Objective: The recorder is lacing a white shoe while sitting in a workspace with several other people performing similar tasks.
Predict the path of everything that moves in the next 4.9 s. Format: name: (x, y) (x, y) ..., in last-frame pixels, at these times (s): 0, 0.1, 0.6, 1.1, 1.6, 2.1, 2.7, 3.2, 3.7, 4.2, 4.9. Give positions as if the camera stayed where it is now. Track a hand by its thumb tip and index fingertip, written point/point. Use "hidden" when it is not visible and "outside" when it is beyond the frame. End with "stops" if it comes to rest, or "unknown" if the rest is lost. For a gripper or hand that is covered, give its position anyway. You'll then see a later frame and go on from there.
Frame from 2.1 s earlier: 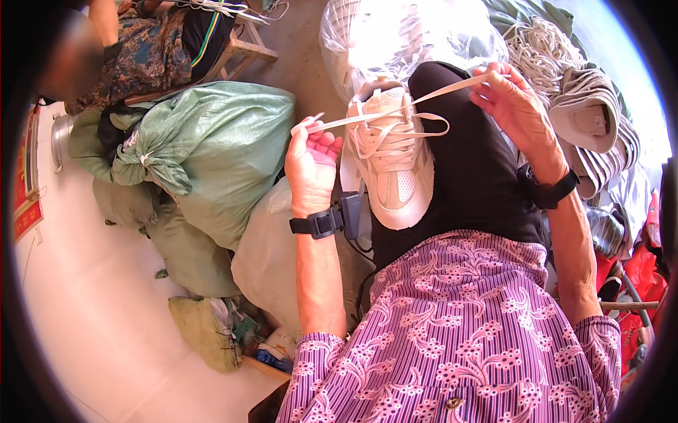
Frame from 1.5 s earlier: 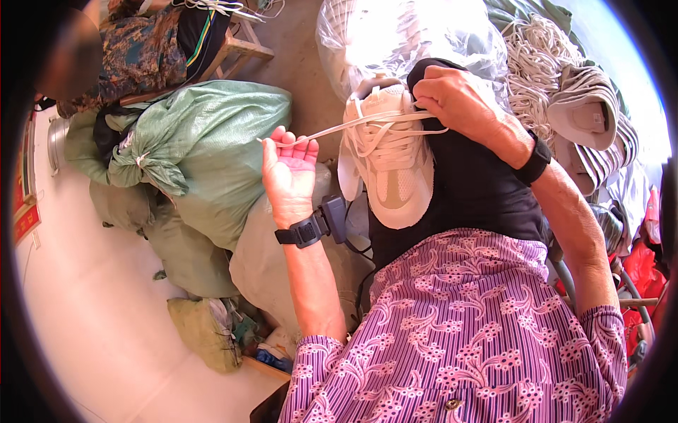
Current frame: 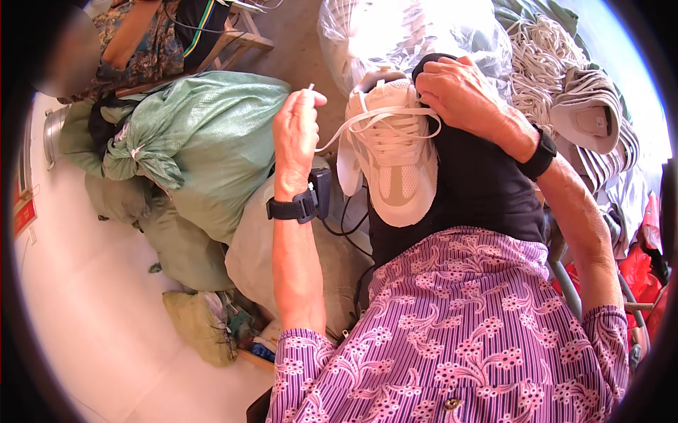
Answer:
white shoelace: (390, 123) (390, 123) (392, 125) (396, 124) (394, 126) (393, 125) (389, 122) (413, 117) (412, 117) (386, 119) (391, 120)
left hand: (304, 96)/(320, 107) (316, 98)/(329, 110) (350, 112)/(348, 129) (359, 101)/(352, 114) (355, 109)/(358, 125) (337, 101)/(346, 110) (335, 104)/(339, 106) (401, 102)/(403, 92) (405, 103)/(402, 90) (345, 83)/(341, 73) (359, 112)/(357, 108)
right hand: (428, 93)/(431, 92) (428, 94)/(431, 94) (424, 100)/(422, 98) (424, 98)/(424, 97) (376, 93)/(369, 94) (394, 82)/(389, 83) (426, 74)/(425, 70) (423, 96)/(424, 94) (432, 108)/(430, 105) (423, 131)/(429, 127) (436, 116)/(443, 117)

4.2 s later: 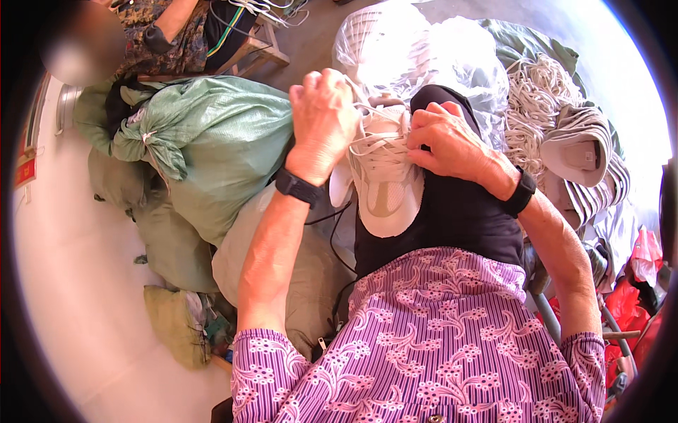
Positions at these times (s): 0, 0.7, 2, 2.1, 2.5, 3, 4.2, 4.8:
left hand: (350, 103)/(347, 94) (358, 131)/(358, 129) (366, 137)/(364, 125) (364, 136)/(362, 127) (344, 142)/(339, 139) (359, 142)/(365, 148) (361, 144)/(359, 159) (363, 146)/(365, 156)
right hand: (416, 155)/(422, 152) (429, 142)/(435, 143) (427, 131)/(432, 129) (427, 131)/(432, 129) (428, 129)/(433, 128) (437, 120)/(436, 114) (418, 122)/(421, 122) (384, 91)/(386, 94)

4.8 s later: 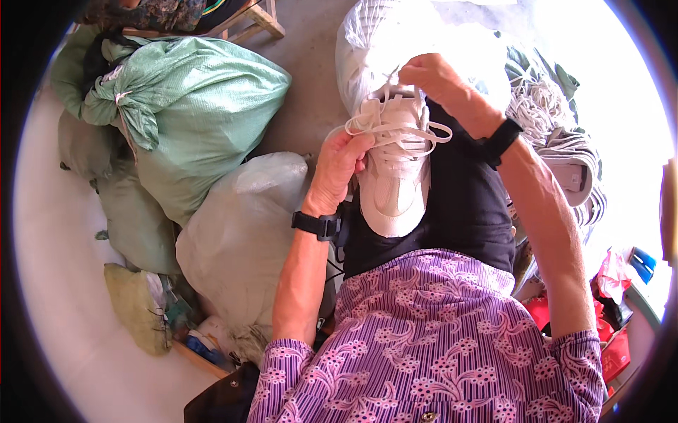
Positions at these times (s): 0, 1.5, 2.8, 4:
left hand: (371, 134)/(370, 145) (371, 136)/(369, 139) (359, 132)/(360, 140) (366, 109)/(351, 108)
right hand: (398, 80)/(398, 84) (416, 122)/(414, 120) (435, 130)/(432, 127) (461, 134)/(461, 126)

